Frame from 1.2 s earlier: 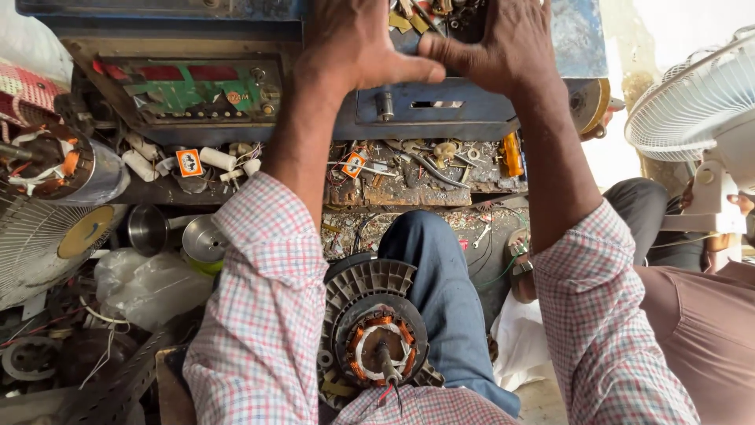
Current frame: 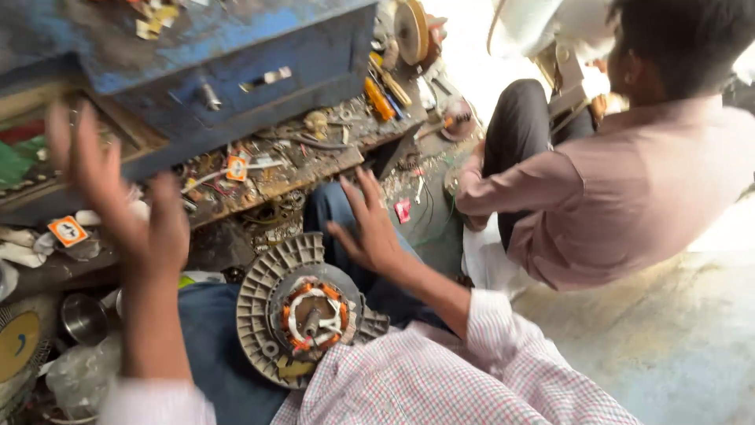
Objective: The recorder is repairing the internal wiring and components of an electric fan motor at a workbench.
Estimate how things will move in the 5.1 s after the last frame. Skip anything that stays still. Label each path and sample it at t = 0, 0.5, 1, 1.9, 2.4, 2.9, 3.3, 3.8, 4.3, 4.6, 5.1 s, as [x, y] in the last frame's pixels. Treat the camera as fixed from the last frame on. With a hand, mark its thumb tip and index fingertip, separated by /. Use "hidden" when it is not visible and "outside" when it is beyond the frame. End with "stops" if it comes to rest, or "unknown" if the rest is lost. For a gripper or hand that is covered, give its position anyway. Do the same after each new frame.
left hand: [168, 172]/[83, 130] [180, 325]/[180, 302] [177, 314]/[186, 297] [176, 314]/[186, 296] [178, 314]/[187, 297] [176, 314]/[186, 298] [176, 315]/[187, 299] [166, 322]/[187, 302] [172, 314]/[189, 299] stops
right hand: [328, 225]/[342, 176] [357, 240]/[362, 205] [357, 243]/[362, 206] [355, 241]/[360, 205] [356, 241]/[361, 205] [354, 242]/[359, 206] stops

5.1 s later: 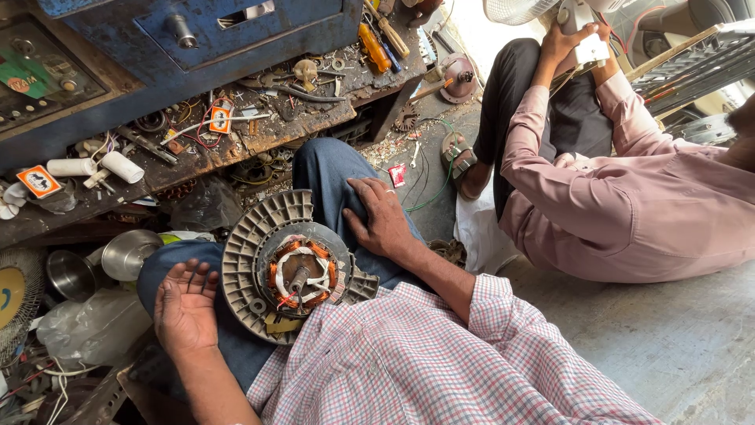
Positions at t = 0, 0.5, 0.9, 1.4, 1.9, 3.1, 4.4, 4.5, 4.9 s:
white wall fan: [569, 19] [569, 19] [569, 19] [569, 19] [569, 19] hidden [581, 40] [580, 43] [579, 52]
left hand: [165, 280]/[182, 268] [166, 283]/[181, 270] [164, 282]/[179, 269] [164, 273]/[180, 260] [165, 281]/[179, 265] [166, 279]/[182, 266] [187, 262]/[200, 255] [185, 260]/[199, 254] [179, 257]/[194, 251]
right hand: [348, 214]/[350, 180] [348, 217]/[352, 183] [349, 213]/[352, 179] [412, 326]/[489, 265] [334, 327]/[334, 264] [355, 235]/[353, 215] [544, 53]/[560, 59] [545, 56]/[555, 60] [552, 68]/[549, 77]

